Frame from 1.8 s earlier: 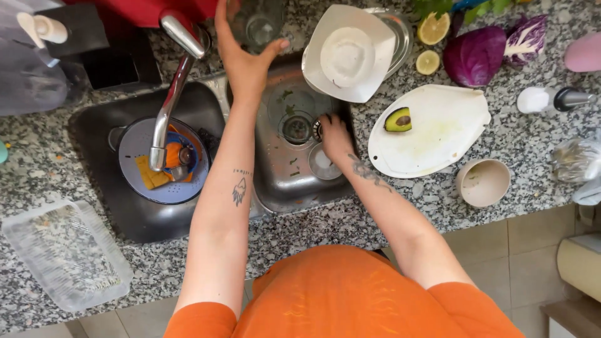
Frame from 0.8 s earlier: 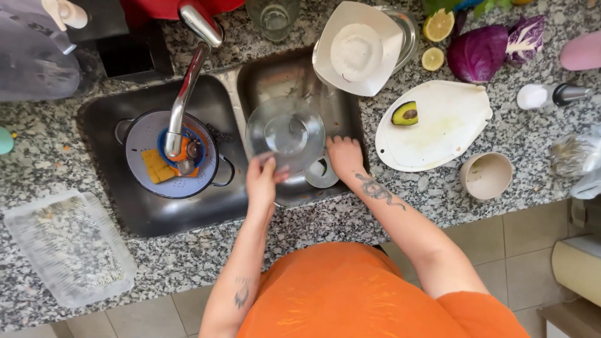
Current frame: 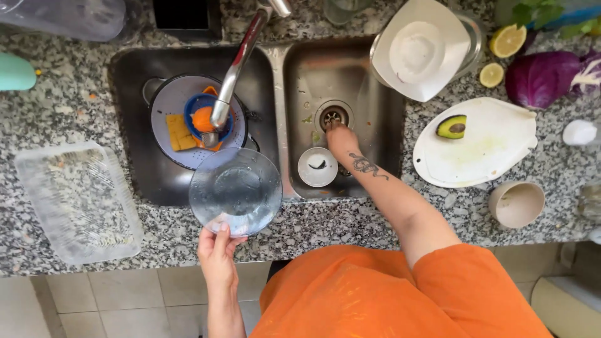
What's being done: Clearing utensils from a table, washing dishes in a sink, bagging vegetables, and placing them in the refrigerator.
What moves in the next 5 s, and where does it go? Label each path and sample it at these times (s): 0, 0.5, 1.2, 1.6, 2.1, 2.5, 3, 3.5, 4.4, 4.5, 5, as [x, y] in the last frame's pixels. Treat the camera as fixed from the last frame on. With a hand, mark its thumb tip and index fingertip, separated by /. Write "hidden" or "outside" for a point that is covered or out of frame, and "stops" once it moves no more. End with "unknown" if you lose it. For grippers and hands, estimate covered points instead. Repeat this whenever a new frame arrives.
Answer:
clear glass plate: [236, 192] [227, 192] [227, 182] [219, 188] [223, 185] [225, 184] [224, 182] [223, 180] [220, 182] stops
left hand: [224, 227]/[224, 220] [216, 226]/[216, 217] [216, 214]/[216, 204] [210, 223]/[210, 213] [214, 220]/[212, 208] [216, 217]/[215, 209] [214, 214]/[214, 207] [213, 213]/[214, 208] [210, 214]/[211, 206] stops
right hand: [336, 135]/[331, 128] [341, 125]/[335, 124] [371, 153]/[366, 156] [334, 123]/[340, 117] [333, 125]/[335, 117] [333, 124]/[337, 117] [331, 123]/[334, 117] [333, 123]/[336, 119] stops

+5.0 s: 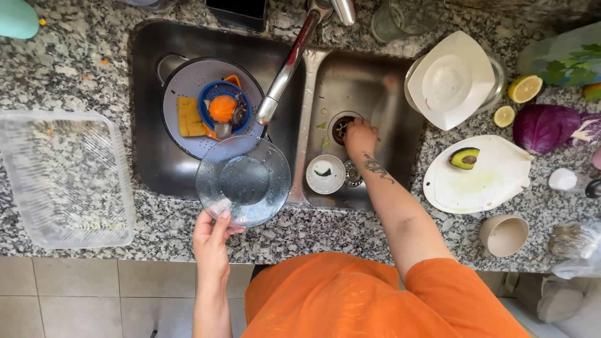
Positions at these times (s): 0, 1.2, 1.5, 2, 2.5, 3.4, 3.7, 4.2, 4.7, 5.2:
clear glass plate: [243, 181] [241, 185] [240, 185] [240, 186] [244, 184] [245, 187] [240, 187] [244, 186] [250, 189] [254, 203]
metal sink strainer: [352, 173] [352, 173] [352, 173] [352, 173] [352, 173] [352, 173] [352, 173] [352, 173] [352, 173] [375, 166]
left hand: [227, 213]/[227, 205] [224, 218]/[224, 210] [224, 217]/[224, 212] [224, 218]/[224, 211] [226, 215]/[227, 207] [227, 217]/[227, 212] [222, 220]/[222, 214] [226, 218]/[225, 211] [231, 220]/[229, 212] [232, 234]/[231, 219]
right hand: [348, 136]/[352, 132] [361, 141]/[348, 132] [358, 140]/[348, 135] [359, 144]/[350, 140] [370, 153]/[359, 145] [372, 160]/[374, 154] [346, 134]/[346, 136] [341, 134]/[347, 137] [368, 174]/[372, 170] [374, 178]/[374, 179]

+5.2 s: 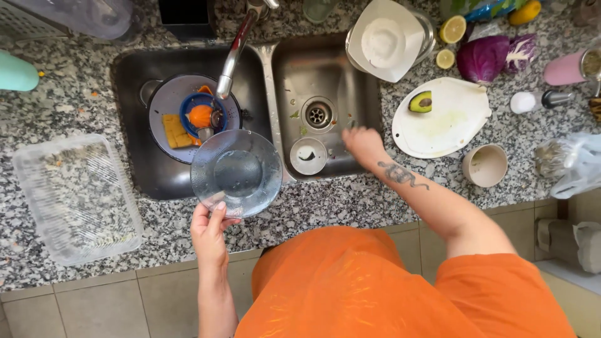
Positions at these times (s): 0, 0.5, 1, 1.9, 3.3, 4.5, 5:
clear glass plate: [236, 174] [237, 176] [227, 176] [240, 174] [302, 135] [291, 146] [294, 147]
metal sink strainer: [349, 134] [336, 129] [316, 112] stops
cut avocado piece: [421, 102] [421, 102] [421, 102] [421, 102] [421, 102] hidden [498, 84]
left hand: [222, 204]/[220, 193] [221, 208]/[219, 199] [216, 207]/[215, 202] [227, 205]/[226, 200] [282, 157]/[279, 154] [273, 170]/[272, 161] [277, 173]/[275, 165]
right hand: [350, 145]/[351, 146] [346, 125]/[349, 126] [323, 110]/[326, 114] [347, 139]/[336, 121] [384, 72]/[374, 79] [424, 116]/[408, 91] [512, 94]/[509, 83]

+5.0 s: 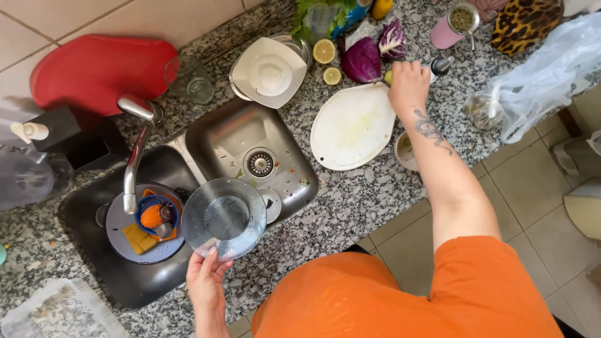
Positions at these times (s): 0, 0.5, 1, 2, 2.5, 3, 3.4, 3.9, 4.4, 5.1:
clear glass plate: [224, 219] [236, 208] [221, 225] [230, 229] [218, 246] [214, 244] [204, 249] [198, 248] [199, 250] [211, 243]
white square bowl: [269, 72] [269, 72] [269, 70] [348, 135] [336, 132] [289, 83] [284, 72] stops
shiny metal dish: [300, 49] [300, 49] [296, 46] [376, 106] [362, 101] [323, 96] [314, 96] stops
white cutting board: [353, 126] [353, 126] [353, 126] [353, 126] [333, 134] [288, 87] stops
small round white bowl: [268, 206] [268, 206] [268, 206] [268, 206] [268, 206] [268, 206] [268, 206] [247, 189] [270, 196] [278, 65]
left hand: [215, 250]/[213, 241] [225, 238]/[225, 230] [213, 257]/[212, 248] [217, 261]/[217, 251] [208, 280]/[207, 268] [206, 278]/[205, 266] [196, 284]/[194, 274] [191, 287]/[189, 276] [190, 282]/[189, 271] [202, 272]/[202, 267]
right hand: [402, 82]/[395, 74] [395, 104]/[399, 87] [283, 78]/[292, 80] [378, 134]/[382, 138] [382, 117]/[383, 117] [302, 132]/[318, 128] [278, 162]/[284, 155] [259, 187]/[259, 187] [272, 185]/[274, 190] [287, 93]/[285, 77]

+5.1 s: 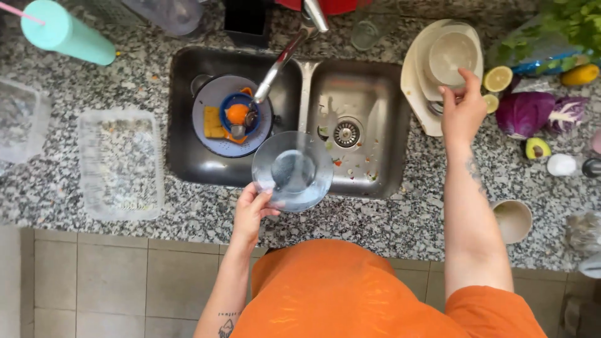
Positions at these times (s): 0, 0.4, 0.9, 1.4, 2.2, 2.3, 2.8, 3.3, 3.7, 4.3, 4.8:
clear glass plate: [292, 171] [320, 141] [395, 91] [426, 72] hidden hidden hidden hidden hidden hidden hidden
white square bowl: [441, 66] [441, 66] [448, 59] [457, 50] [427, 64] stops
shiny metal dish: [436, 107] [436, 107] [446, 99] stops
small round white bowl: [453, 58] [451, 58] [460, 49] [478, 45] [457, 54] stops
clump of vegetable scraps: [355, 169] [355, 169] [355, 169] [355, 169] [355, 169] [355, 169] [342, 181] [346, 176] [350, 174] [316, 169] [316, 169]
left hand: [271, 190]/[271, 185] [306, 146]/[299, 153] [371, 96]/[370, 93] [418, 91]/[404, 81] [282, 175]/[281, 173] [269, 179]/[269, 177] [255, 215]/[259, 213] [252, 219]/[256, 218] [248, 222]/[252, 221] [245, 226]/[249, 224] [246, 225]/[248, 222]
right hand: [443, 89]/[459, 74] [455, 120]/[454, 124] [451, 106]/[442, 111] [460, 107]/[454, 110] [376, 149]/[374, 145] [353, 145]/[350, 132] [342, 182]/[333, 170] [350, 171]/[353, 168] [368, 171]/[371, 174] [357, 170]/[364, 164] [334, 148]/[332, 151]

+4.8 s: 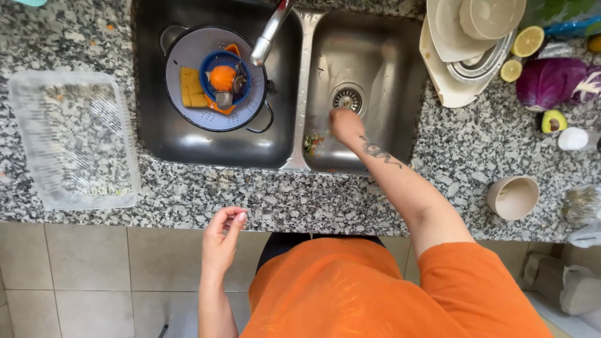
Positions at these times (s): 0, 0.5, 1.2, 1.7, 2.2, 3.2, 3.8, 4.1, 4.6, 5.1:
clump of vegetable scraps: [312, 143] [305, 139] [306, 147] [328, 142] [386, 145] [394, 143] [403, 154] [395, 158] [391, 165] [398, 168]
left hand: [242, 214]/[244, 211] [242, 214]/[244, 211] [239, 214]/[241, 211] [236, 181]/[235, 176] [200, 76]/[204, 65] [291, 115]/[301, 111] [322, 152]/[322, 153] [306, 161]/[305, 155] [308, 138]/[312, 135] [310, 134]/[309, 130]
right hand: [333, 119]/[330, 122] [305, 127]/[305, 131] [286, 156]/[303, 143] [320, 137]/[326, 125] [383, 139]/[390, 133] [395, 133]/[403, 129] [402, 143]/[411, 141] [395, 147]/[404, 144] [390, 159]/[399, 155] [397, 157]/[407, 156]

